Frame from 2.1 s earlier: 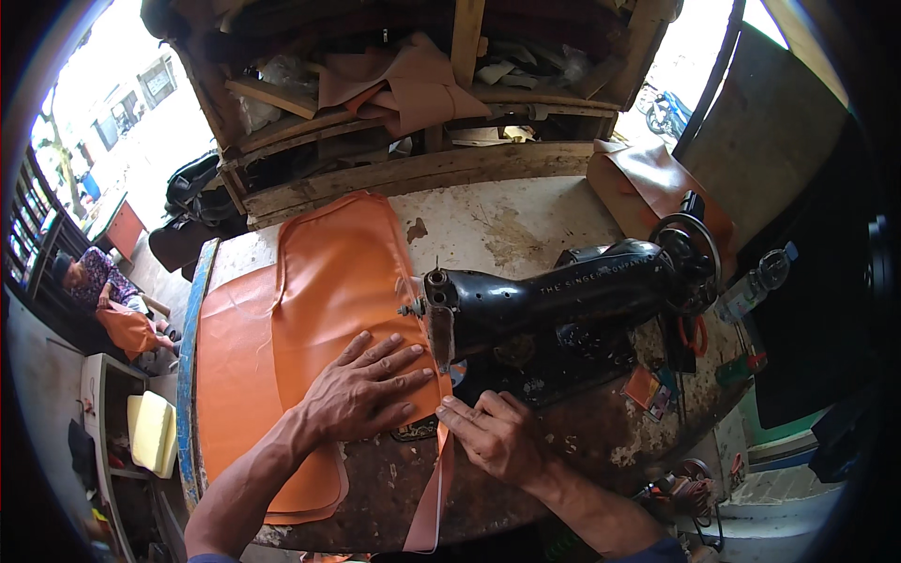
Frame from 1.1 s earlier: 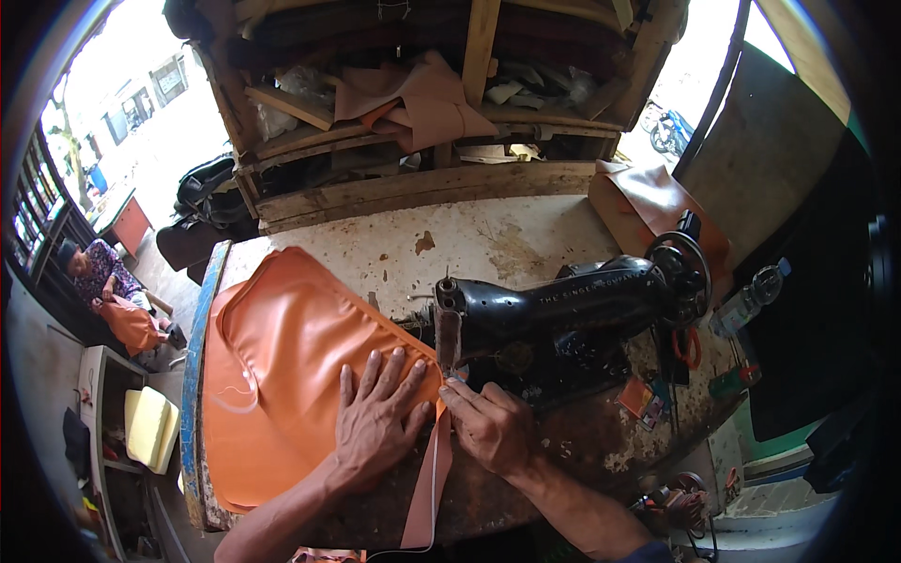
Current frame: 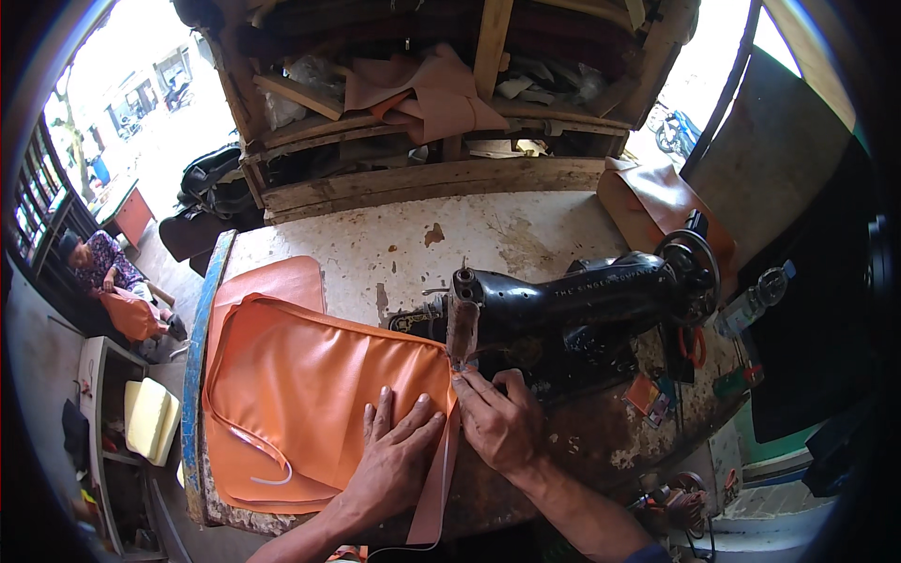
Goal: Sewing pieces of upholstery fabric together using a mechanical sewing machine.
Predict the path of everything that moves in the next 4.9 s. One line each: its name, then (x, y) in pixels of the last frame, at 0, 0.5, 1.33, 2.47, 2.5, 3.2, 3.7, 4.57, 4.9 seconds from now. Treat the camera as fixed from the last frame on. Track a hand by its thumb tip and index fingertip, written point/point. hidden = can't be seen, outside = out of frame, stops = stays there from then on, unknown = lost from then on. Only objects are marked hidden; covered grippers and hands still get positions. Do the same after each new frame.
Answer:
orange vinyl panel with piped edge: (324, 391) (334, 398) (331, 395) (328, 394) (326, 394) (333, 385) (343, 389) (345, 396) (336, 393)
left hand: (427, 450)/(438, 417) (432, 439)/(438, 426) (441, 441)/(442, 453) (434, 434)/(453, 399) (434, 433)/(453, 398) (446, 403)/(460, 372) (344, 287)/(345, 277) (374, 318)/(350, 328) (302, 332)/(278, 341)
right hand: (470, 403)/(460, 378) (445, 466)/(456, 439) (457, 432)/(444, 409) (455, 462)/(450, 440) (456, 462)/(451, 441) (473, 421)/(460, 400) (507, 321)/(504, 303) (421, 303)/(427, 317) (420, 307)/(425, 316)

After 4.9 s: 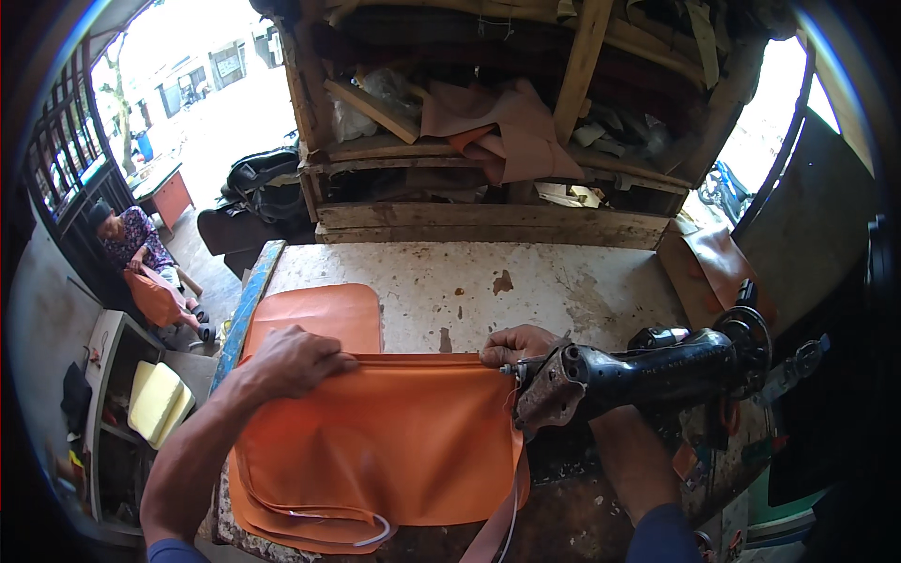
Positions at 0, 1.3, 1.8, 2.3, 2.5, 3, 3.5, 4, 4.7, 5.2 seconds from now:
orange vinyl piping strip with white cord: (504, 518) (504, 518) (504, 518) (504, 518) (506, 516) (510, 523) (515, 527) (506, 526) (509, 541) (506, 539)
left hand: (353, 366)/(322, 370) (269, 365)/(260, 366) (259, 368)/(254, 369) (299, 430)/(302, 413) (479, 524)/(475, 501) (489, 508)/(489, 507) (489, 506)/(499, 517) (476, 461)/(471, 451) (481, 479)/(504, 455) (477, 475)/(506, 450)
right hand: (482, 357)/(484, 365) (492, 375)/(501, 373) (505, 378)/(497, 358) (528, 492)/(547, 468) (477, 532)/(513, 497) (514, 546)/(523, 520) (533, 524)/(532, 502) (508, 505)/(504, 489) (517, 519)/(510, 496) (514, 513)/(510, 494)

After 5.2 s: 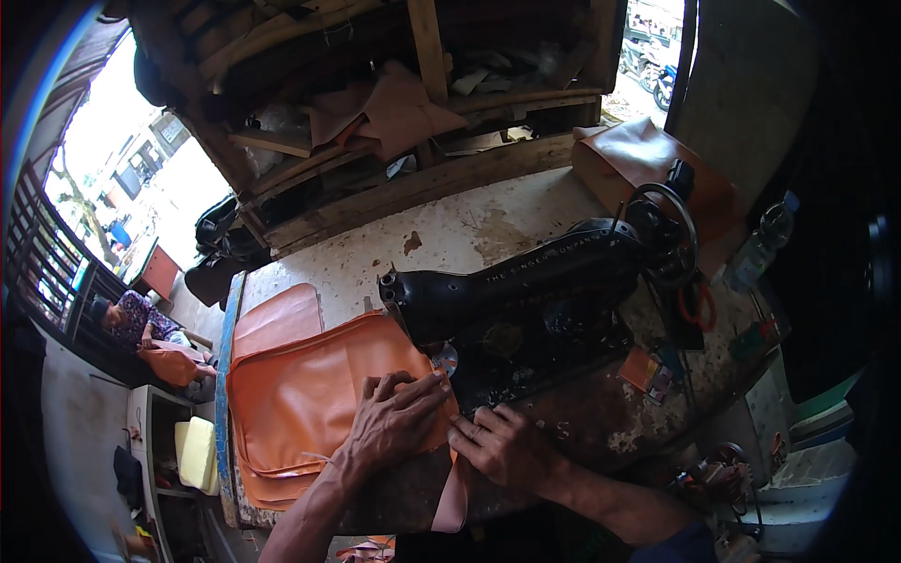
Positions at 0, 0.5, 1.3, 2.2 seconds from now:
orange vinyl panel with piped edge: (335, 396) (334, 381) (331, 357) (324, 358)
orange vinyl piping strip with white cord: (456, 476) (450, 473) (442, 465) (435, 465)
left hand: (429, 420)/(445, 391) (424, 406)/(445, 377) (420, 399)/(442, 377) (413, 398)/(435, 375)
right hand: (464, 450)/(455, 432) (457, 437)/(451, 419) (459, 413)/(442, 392) (459, 398)/(444, 377)

